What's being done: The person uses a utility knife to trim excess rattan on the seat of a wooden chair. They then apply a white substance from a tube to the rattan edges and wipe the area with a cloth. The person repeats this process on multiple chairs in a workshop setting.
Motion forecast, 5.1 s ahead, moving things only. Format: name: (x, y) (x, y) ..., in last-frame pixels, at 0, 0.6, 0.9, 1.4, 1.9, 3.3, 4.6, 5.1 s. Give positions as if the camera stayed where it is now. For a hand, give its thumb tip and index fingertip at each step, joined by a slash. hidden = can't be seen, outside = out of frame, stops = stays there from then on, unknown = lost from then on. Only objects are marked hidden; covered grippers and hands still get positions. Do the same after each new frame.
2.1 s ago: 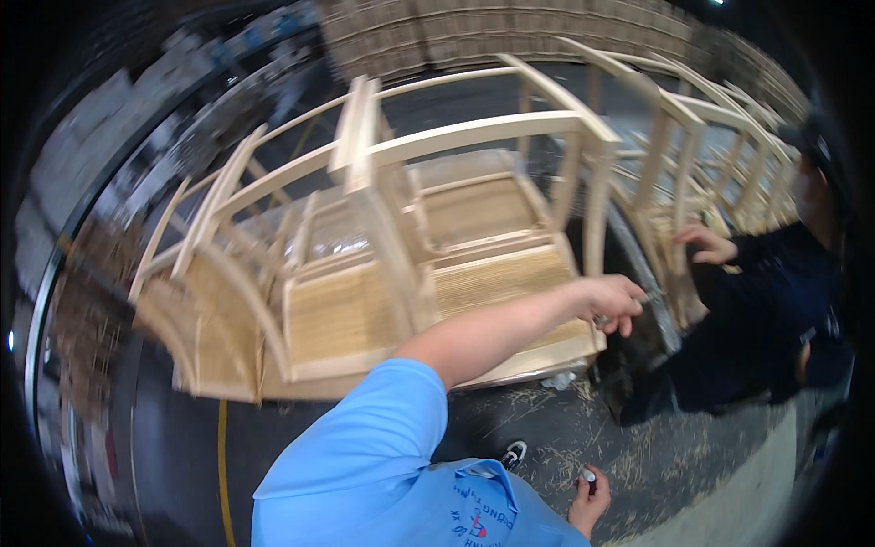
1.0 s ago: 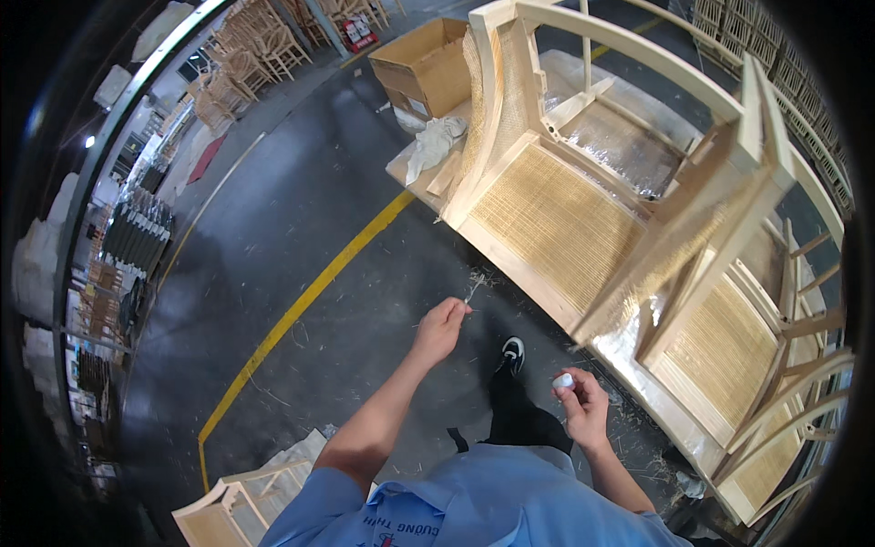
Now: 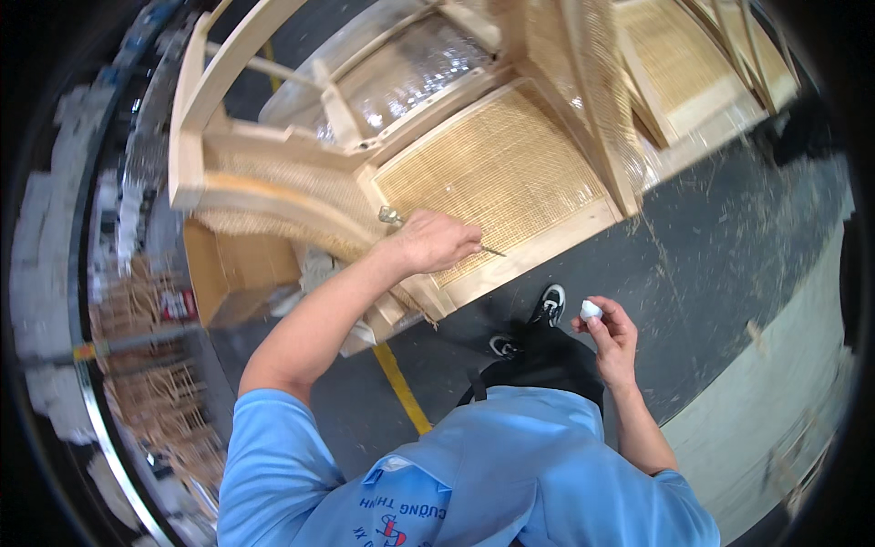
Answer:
thin metal chisel tool with knob end: (442, 234) (457, 220) (454, 212) stops
small white glue bottle: (591, 310) (529, 298) (524, 274) (524, 276) (484, 295) (506, 279) (547, 278) (511, 300)
right hand: (589, 317)/(587, 299) (529, 304)/(536, 292) (524, 279)/(531, 272) (524, 280)/(532, 274) (486, 300)/(492, 292) (509, 284)/(515, 276) (547, 282)/(553, 275) (513, 304)/(520, 294)

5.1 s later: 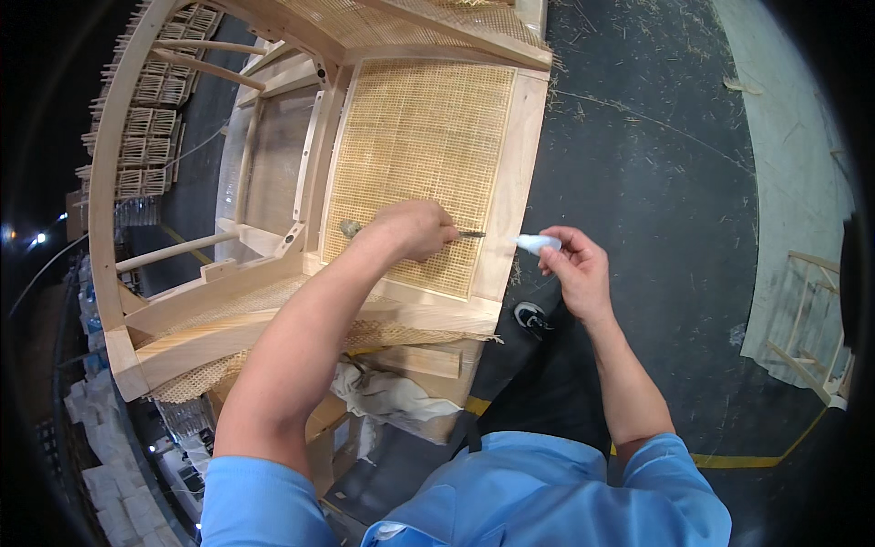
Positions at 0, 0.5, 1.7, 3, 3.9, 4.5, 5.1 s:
thin metal chisel tool with knob end: (413, 231) (413, 255) (412, 257) (421, 213) (421, 200) (422, 196) (420, 206)
small white glue bottle: (539, 245) (530, 262) (523, 267) (538, 249) (542, 239) stops
left hand: (455, 232)/(441, 241) (456, 253)/(440, 269) (450, 268)/(438, 265) (463, 216)/(445, 224) (463, 199)/(444, 212) (461, 197)/(452, 199) (461, 205)/(449, 208)
right hand: (544, 246)/(540, 231) (534, 266)/(531, 253) (529, 267)/(524, 255) (542, 251)/(539, 237) (548, 242)/(544, 228) (542, 236)/(538, 222) (541, 239)/(537, 223)

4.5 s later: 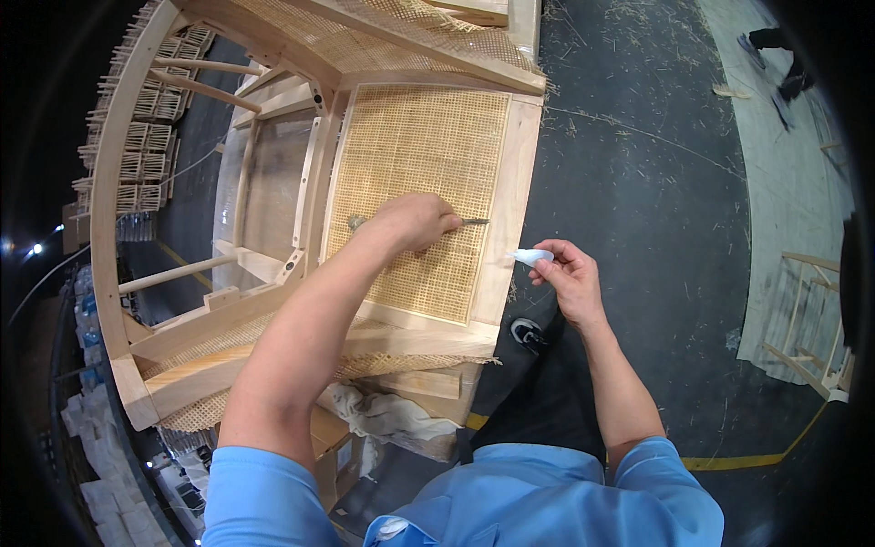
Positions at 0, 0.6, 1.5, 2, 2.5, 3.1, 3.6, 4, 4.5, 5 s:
thin metal chisel tool with knob end: (420, 222) (418, 232) (411, 274) (410, 284) (412, 290) (408, 298) stops
small white glue bottle: (533, 256) (532, 259) (542, 266) (534, 274) (531, 277) (514, 272) stops
left hand: (459, 222)/(449, 223) (458, 231)/(446, 232) (453, 273)/(440, 274) (451, 284)/(440, 285) (454, 287)/(441, 289) (447, 296)/(437, 294) (448, 299)/(440, 297) (451, 300)/(443, 297) (449, 293)/(438, 296) (450, 292)/(440, 301)
right hand: (537, 259)/(534, 245) (537, 262)/(532, 246) (549, 270)/(545, 255) (540, 279)/(537, 262) (534, 279)/(531, 264) (518, 275)/(514, 262) stops

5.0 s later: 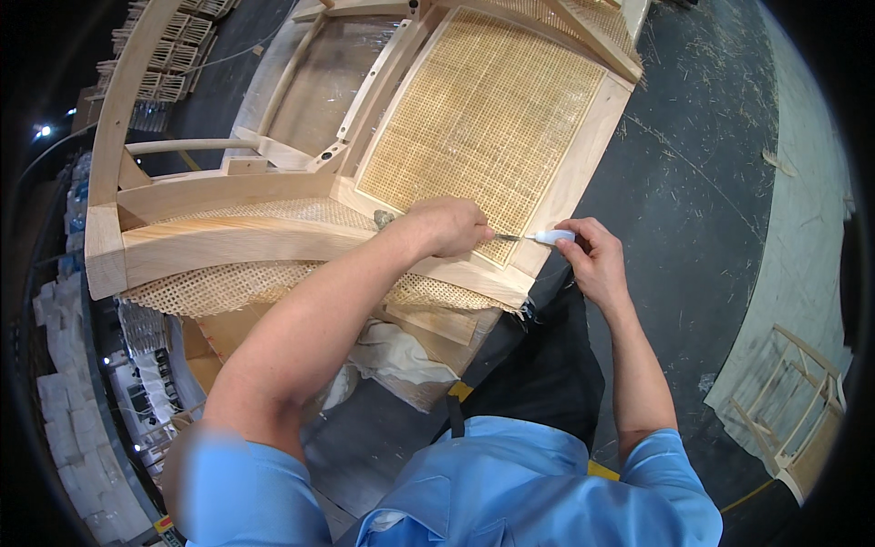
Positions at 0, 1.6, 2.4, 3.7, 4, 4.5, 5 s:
thin metal chisel tool with knob end: (448, 230) (447, 229) (448, 224) (447, 253) (461, 227) (458, 199) (460, 177)
small white glue bottle: (554, 237) (560, 217) (627, 245) (620, 99) (513, 338) (425, 334) (384, 303)
left hand: (493, 232)/(476, 240) (491, 234)/(478, 235) (490, 235)/(476, 233) (480, 265)/(482, 264) (503, 243)/(494, 241) (505, 217)/(492, 208) (512, 197)/(497, 182)
right hand: (562, 243)/(561, 228) (569, 223)/(570, 210) (625, 249)/(621, 234) (626, 131)/(621, 115) (531, 344)/(524, 328) (434, 341)/(436, 331) (390, 316)/(398, 308)

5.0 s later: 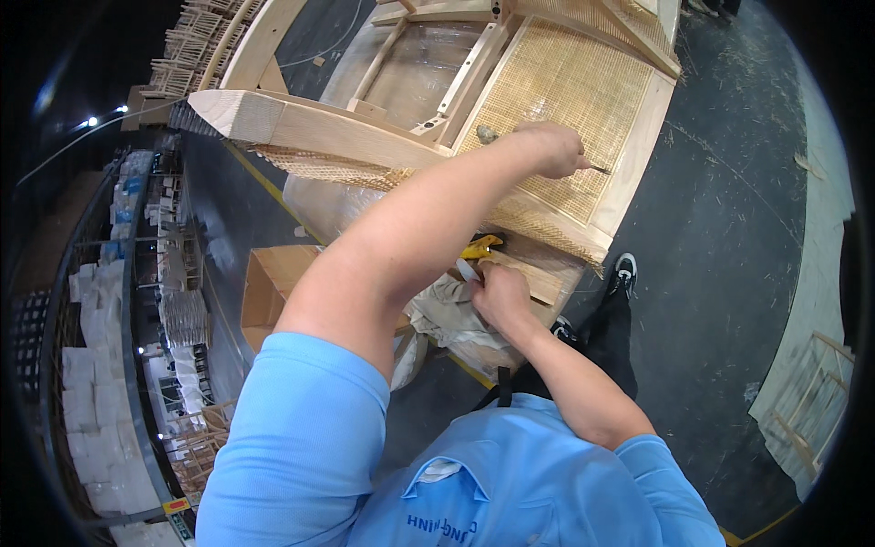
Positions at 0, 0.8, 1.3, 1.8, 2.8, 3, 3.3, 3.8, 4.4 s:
thin metal chisel tool with knob end: (544, 152) (538, 152) (477, 202) (413, 333) (415, 364) (392, 342) (377, 334) (558, 179) (544, 170)
small white glue bottle: (468, 271) (401, 248) stops
off-white cloth rag: (444, 312) (435, 310) (442, 311) (442, 311) (418, 304) (397, 326) (411, 409) (739, 232) (670, 164)
left hand: (589, 167)/(574, 159) (574, 152)/(567, 154) (495, 214)/(497, 207) (424, 328)/(427, 326) (420, 369)/(427, 363) (397, 346)/(403, 339) (382, 340)/(396, 332) (602, 180)/(584, 186) (587, 177)/(566, 180)
right hand: (474, 282)/(481, 277) (464, 328)/(460, 301) (476, 289)/(476, 287) (478, 281)/(481, 273) (456, 311)/(445, 296) (436, 323)/(430, 312) (511, 369)/(502, 353) (752, 222)/(738, 214) (658, 177)/(657, 164)

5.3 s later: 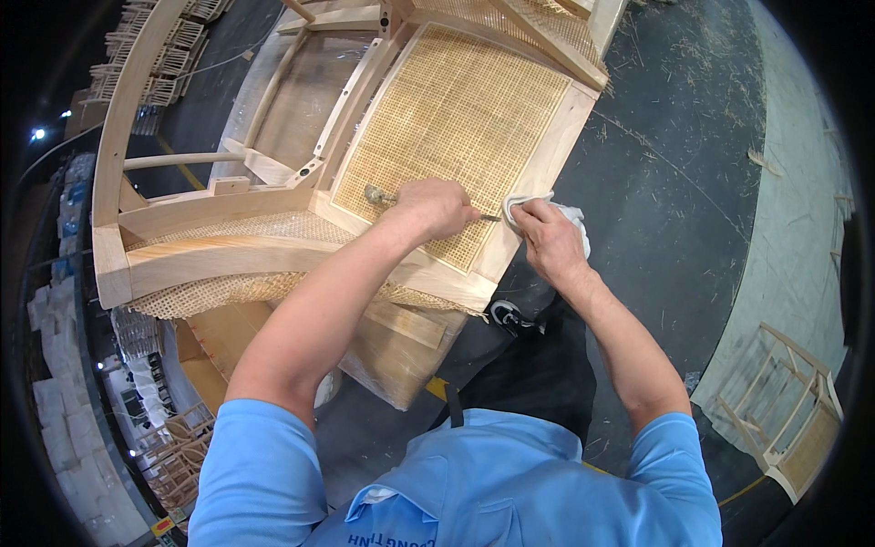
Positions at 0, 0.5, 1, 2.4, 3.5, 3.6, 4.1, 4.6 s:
thin metal chisel tool with knob end: (435, 206) (415, 192) (408, 200) (512, 327) (530, 277) (522, 264) (518, 256) (519, 253)
off-white cloth rag: (547, 219) (517, 227) (540, 211) (532, 341) (513, 322) (519, 316) (529, 332) (497, 336)
left hand: (478, 214)/(461, 214) (467, 192)/(446, 197) (458, 193)/(437, 201) (542, 313)/(546, 332) (555, 317)/(546, 304) (551, 323)/(546, 311) (546, 337)/(550, 329) (536, 334)/(503, 315)
right hand: (526, 229)/(512, 210) (521, 233)/(508, 218) (526, 205)/(522, 190) (565, 294)/(552, 278) (528, 278)/(525, 287) (522, 267)/(522, 276) (515, 253)/(531, 264) (518, 254)/(527, 260)

